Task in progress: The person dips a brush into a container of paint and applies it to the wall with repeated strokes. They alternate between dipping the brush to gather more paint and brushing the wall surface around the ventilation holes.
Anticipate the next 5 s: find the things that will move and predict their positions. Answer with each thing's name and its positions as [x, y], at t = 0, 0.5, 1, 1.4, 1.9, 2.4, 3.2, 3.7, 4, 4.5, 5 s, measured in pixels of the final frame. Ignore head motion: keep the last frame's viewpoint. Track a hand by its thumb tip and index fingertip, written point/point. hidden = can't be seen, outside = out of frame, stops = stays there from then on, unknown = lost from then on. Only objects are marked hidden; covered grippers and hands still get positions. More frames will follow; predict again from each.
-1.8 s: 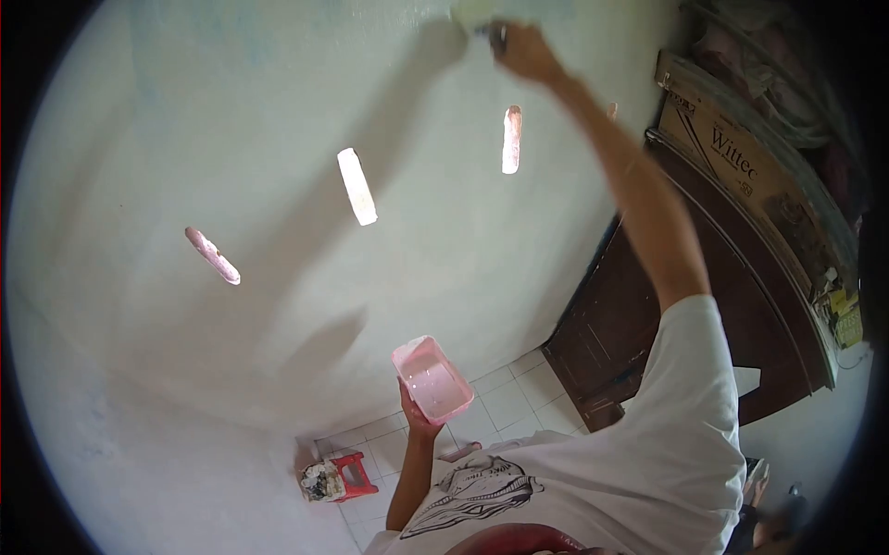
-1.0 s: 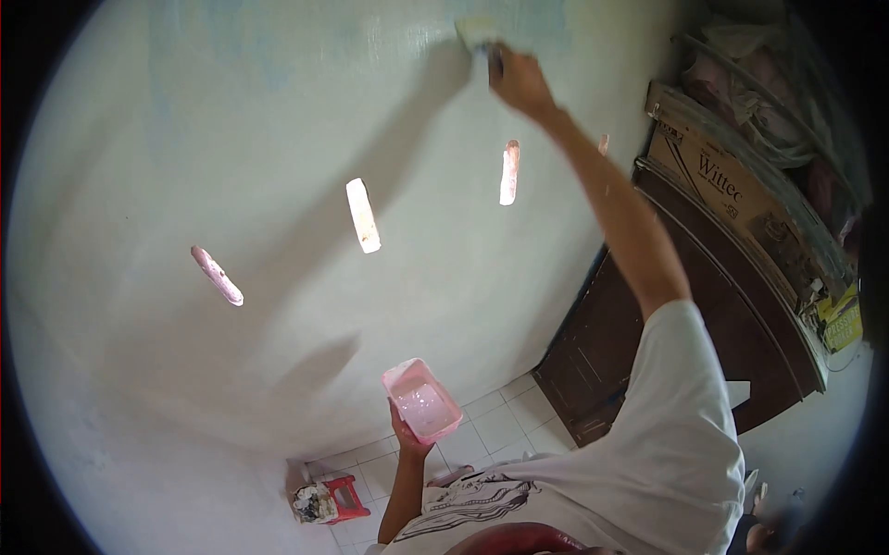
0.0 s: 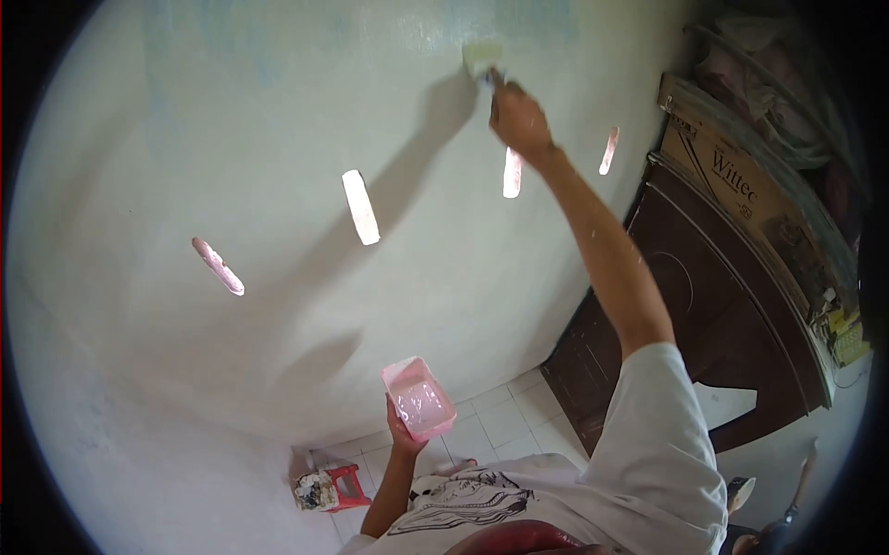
pink plastic paint container: [418, 400] [424, 392] [422, 401] [422, 397] [416, 402] [413, 400] [365, 412] [366, 442] [357, 454] [356, 472] [347, 470]
blue-handled paintbrush: [490, 72] [493, 12] [497, 227] [487, 238] [475, 252] [471, 130] [431, 359] [379, 439] [355, 464] [350, 466] [355, 483]
left hand: [391, 395]/[412, 378] [390, 395]/[411, 373] [396, 395]/[421, 380] [390, 393]/[414, 379] [391, 397]/[414, 383] [382, 396]/[404, 380] [351, 408]/[368, 384] [325, 435]/[351, 419] [323, 449]/[347, 432] [319, 468]/[339, 449] [314, 466]/[337, 446]
right hand: [500, 105]/[496, 74] [507, 28]/[503, 14] [517, 226]/[506, 225] outside [489, 252]/[485, 249] [476, 154]/[474, 133] [449, 380]/[436, 361] [400, 440]/[392, 435] [375, 469]/[365, 464] [369, 473]/[360, 470] [371, 477]/[365, 478]

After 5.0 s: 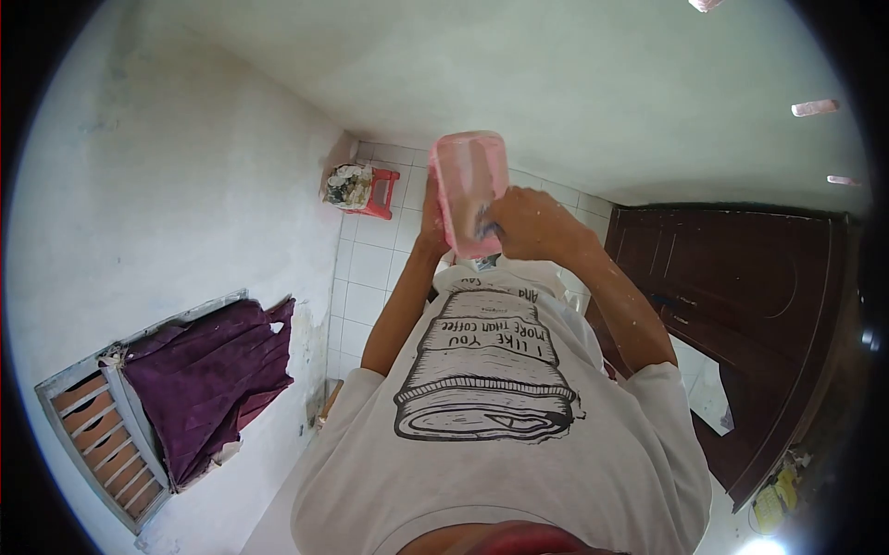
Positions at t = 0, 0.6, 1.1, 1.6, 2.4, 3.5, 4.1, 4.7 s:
pink plastic paint container: [469, 194] [481, 202] [490, 195] [493, 201] [493, 197] [509, 168] [569, 159] [571, 157]
blue-handled paintbrush: [482, 219] [498, 188] [512, 188] [518, 194] [503, 187] [619, 185] [769, 151] [751, 112]
left hand: [429, 169]/[473, 157] [431, 170]/[478, 161] [439, 181]/[478, 171] [441, 185]/[480, 173] [446, 182]/[481, 172] [466, 150]/[511, 143] [540, 140]/[567, 135] [554, 145]/[580, 138]
right hand: [512, 224]/[499, 219] [521, 211]/[512, 201] [537, 210]/[532, 193] [540, 217]/[535, 198] [527, 218]/[515, 202] [624, 207]/[618, 186] [769, 173]/[769, 151] [746, 124]/[751, 113]

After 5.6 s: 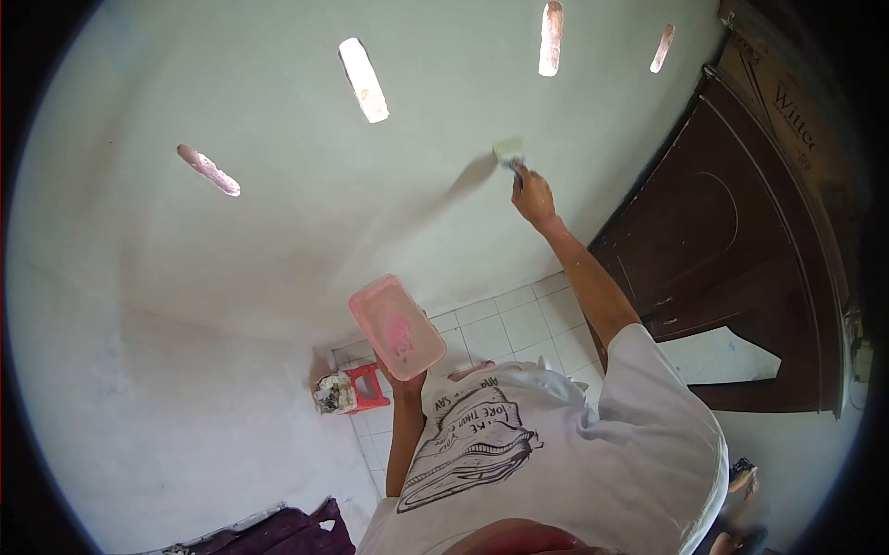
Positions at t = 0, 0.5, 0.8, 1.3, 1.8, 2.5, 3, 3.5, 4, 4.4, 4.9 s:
pink plastic paint container: [397, 327] [396, 325] [390, 334] [402, 325] [399, 337] [400, 335] [408, 322] [404, 333] [402, 333] [419, 322] [424, 324]
blue-handled paintbrush: [515, 161] [541, 34] [516, 168] [526, 47] [537, 134] [526, 144] [540, 96] [543, 96] [545, 97] outside outside
left hand: [377, 333]/[390, 310] [375, 330]/[392, 305] [372, 338]/[388, 312] [386, 331]/[402, 306] [377, 342]/[397, 316] [380, 341]/[398, 317] [388, 329]/[404, 304] [383, 337]/[402, 315] [382, 340]/[398, 317] [392, 327]/[412, 308] [396, 327]/[415, 312]
right hand: [516, 179]/[517, 164] [537, 58]/[541, 52] [520, 180]/[521, 165] [534, 75]/[531, 56] [546, 141]/[540, 130] [537, 152]/[540, 148] [552, 114]/[554, 112] outside [556, 104]/[557, 104] [531, 17]/outside outside

